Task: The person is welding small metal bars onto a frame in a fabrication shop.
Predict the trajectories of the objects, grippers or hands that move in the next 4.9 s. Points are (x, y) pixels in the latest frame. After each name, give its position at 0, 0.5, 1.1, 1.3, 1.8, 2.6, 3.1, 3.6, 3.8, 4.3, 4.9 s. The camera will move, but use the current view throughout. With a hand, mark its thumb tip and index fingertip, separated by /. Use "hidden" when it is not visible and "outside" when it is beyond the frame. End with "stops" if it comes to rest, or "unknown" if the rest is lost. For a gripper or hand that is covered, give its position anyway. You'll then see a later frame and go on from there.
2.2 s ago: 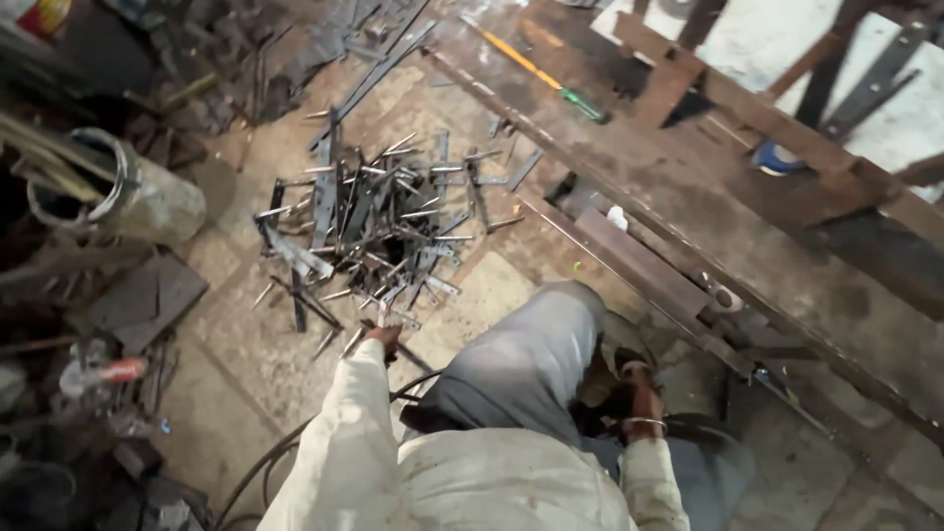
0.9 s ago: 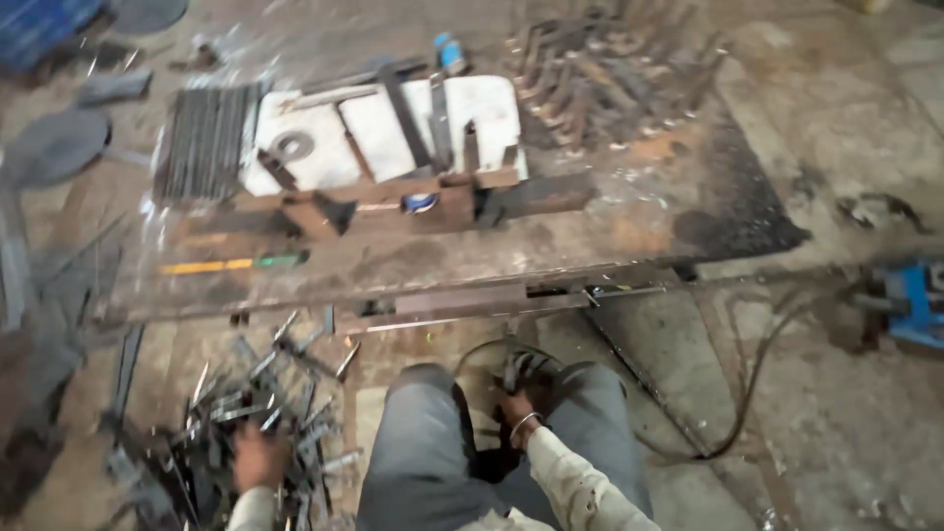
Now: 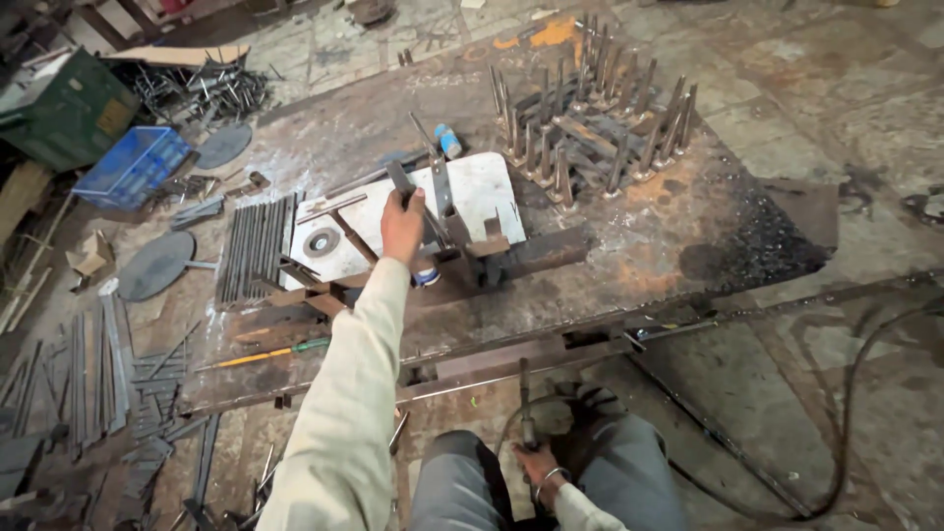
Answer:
welding torch with cable: (528, 425) (520, 428) (513, 426) (516, 420) (543, 427) (552, 452) (555, 450) (550, 442) (552, 442) (546, 444) (544, 438)
flat steel bar with two pins: (443, 192) (443, 192) (426, 184) (417, 183) (363, 177) (471, 344) (472, 336) (463, 336) (464, 337) (475, 366) (467, 332)
left hand: (419, 191)/(412, 191) (435, 211)/(431, 223) (401, 119)/(408, 125) (379, 93)/(391, 117) (386, 53)/(381, 99) (388, 305)/(393, 321) (377, 290)/(364, 288) (545, 274)/(517, 255) (537, 268)/(527, 270) (519, 293)/(531, 320) (405, 284)/(401, 312)
right hand: (511, 442)/(525, 444) (505, 445)/(520, 456) (499, 445)/(516, 449) (501, 441)/(514, 445) (525, 445)/(530, 455) (534, 466)/(548, 460) (538, 465)/(546, 476) (532, 456)/(542, 458) (534, 459)/(554, 464) (527, 458)/(540, 458) (529, 455)/(540, 460)

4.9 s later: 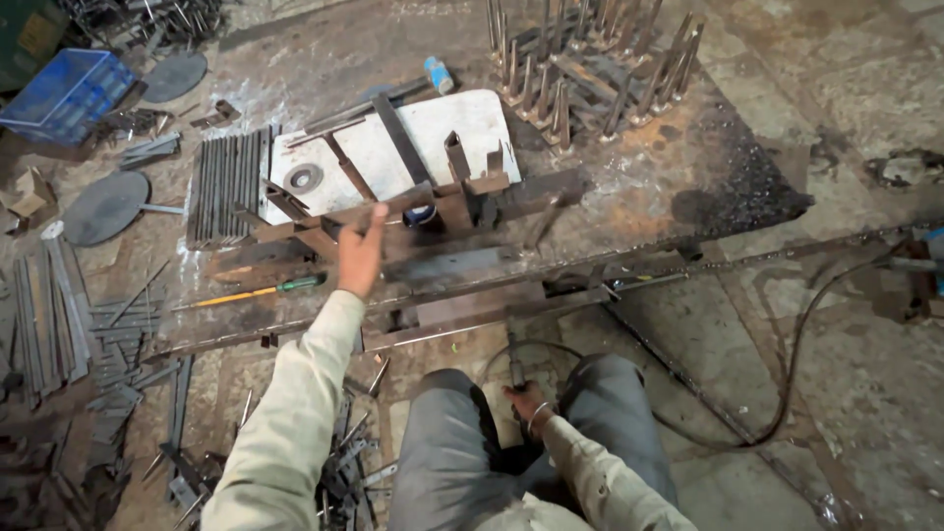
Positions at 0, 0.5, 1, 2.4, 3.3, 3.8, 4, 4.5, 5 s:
welding torch with cable: (516, 372) (518, 379) (552, 356) (546, 327) (533, 314) (530, 308) (525, 310) (529, 311) (544, 325)
flat steel bar with two pins: (450, 265) (448, 268) (446, 265) (439, 244) stops
left hand: (387, 214)/(382, 244) (331, 216)/(332, 221) (351, 228)/(360, 254) (414, 212)/(391, 188) stops
right hand: (502, 387)/(512, 391) (501, 395)/(511, 408) (536, 362)/(538, 375) (540, 340)/(554, 351) (527, 327)/(521, 335) (525, 324)/(523, 336) (525, 324)/(522, 337) (525, 324)/(522, 340) (538, 337)/(554, 346)

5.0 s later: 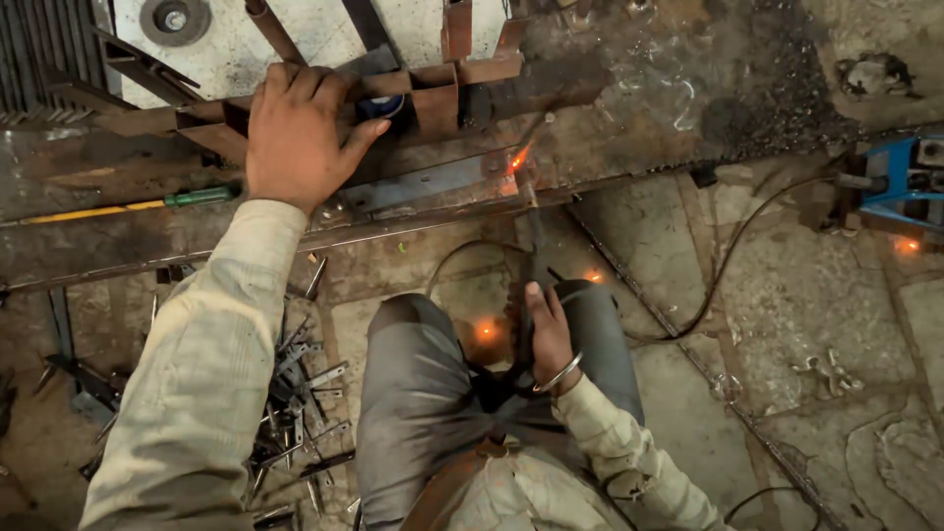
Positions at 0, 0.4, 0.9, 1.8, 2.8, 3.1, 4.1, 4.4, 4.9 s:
welding torch with cable: (537, 265) (532, 265) (536, 264) (538, 262) (541, 262) (545, 260) (415, 283) (413, 279) (409, 275)
left hand: (385, 124)/(343, 80) (379, 127)/(343, 84) (385, 120)/(337, 82) (374, 123)/(339, 78) (372, 122)/(338, 81) (382, 119)/(332, 80) (390, 101)/(355, 58) (388, 95)/(350, 50) (391, 95)/(353, 50)
right hand: (536, 288)/(542, 283) (534, 286)/(523, 295) (540, 288)/(546, 283) (540, 285)/(547, 284) (540, 282)/(525, 290) (544, 280)/(533, 289) (429, 308)/(427, 312) (425, 301)/(426, 306) (423, 298)/(427, 301)

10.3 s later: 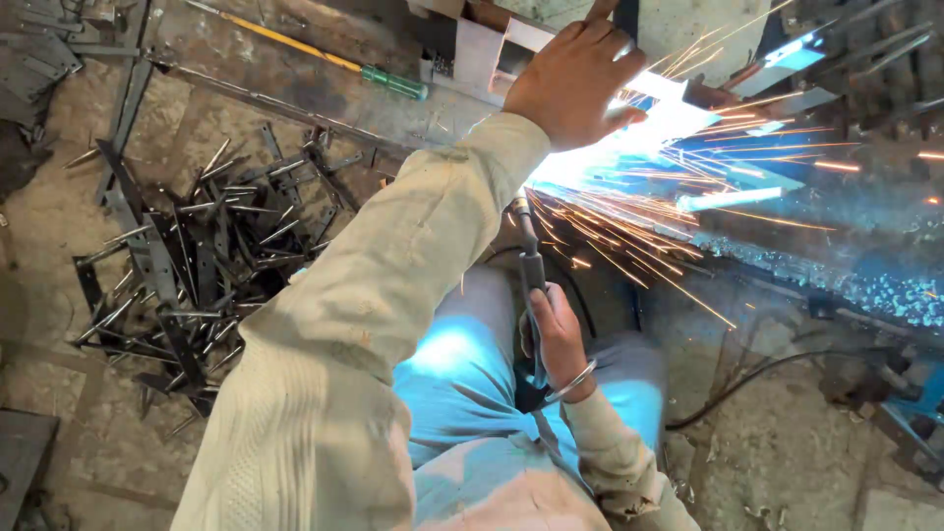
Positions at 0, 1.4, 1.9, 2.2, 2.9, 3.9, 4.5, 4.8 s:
welding torch with cable: (533, 270) (556, 321) (568, 296) (570, 298) (563, 305) (562, 312) (540, 292) (538, 287)
flat steel bar with two pins: (596, 180) (596, 180) (596, 180) (588, 187) (300, 285) hidden hidden hidden
left hand: (640, 119)/(633, 64) (646, 104)/(615, 68) (544, 85)/(523, 79) (525, 132)/(517, 156) (213, 269)/(232, 281) (50, 299)/(45, 320) (495, 220)/(477, 190) (735, 242)/(728, 202)
right hand: (535, 294)/(528, 301) (540, 317)/(554, 303) (555, 292)/(542, 306) (554, 295)/(543, 307) (562, 294)/(551, 320) (564, 290)/(539, 306) (526, 288)/(517, 301) (526, 285)/(523, 292)

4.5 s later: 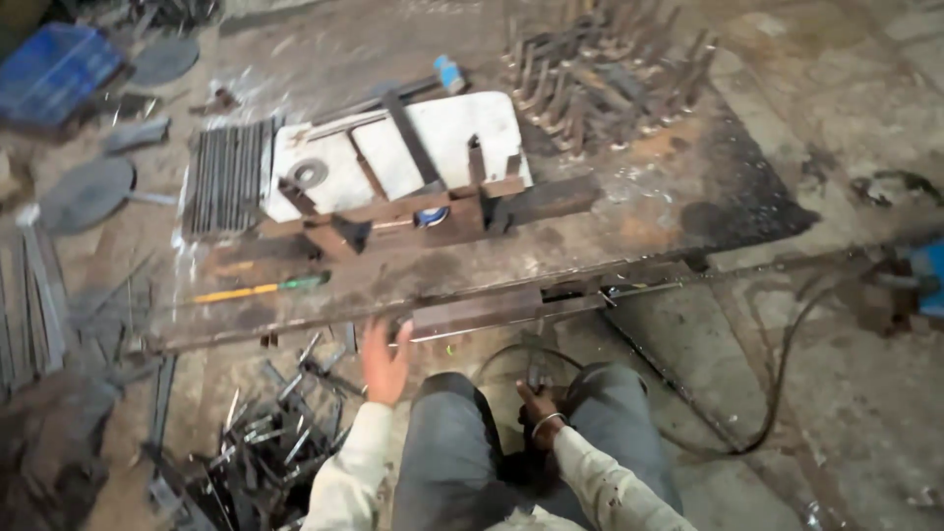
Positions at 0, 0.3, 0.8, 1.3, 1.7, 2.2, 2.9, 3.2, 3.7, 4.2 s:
welding torch with cable: (534, 381) (525, 376) (514, 377) (508, 379) (512, 375) (523, 373) (554, 382) (591, 368) (586, 328) (568, 322)
flat steel bar with two pins: hidden hidden hidden (601, 139) (598, 115) (549, 236) (476, 274) (479, 259) stops
left hand: (409, 329)/(390, 317) (533, 243)/(517, 225) (659, 161)/(643, 162) (654, 115)/(626, 109) (663, 84)/(658, 89) (501, 144)/(496, 175) (384, 232)/(363, 224) (433, 191)/(411, 178) (447, 206)/(434, 173) (452, 208)/(438, 169)
right hand: (517, 384)/(522, 401) (511, 380)/(518, 388) (502, 380)/(506, 388) (499, 385)/(509, 396) (501, 383)/(508, 393) (510, 377)/(511, 386) (538, 384)/(543, 387) (573, 376)/(577, 369) (576, 346)/(567, 344) (565, 342)/(558, 345)

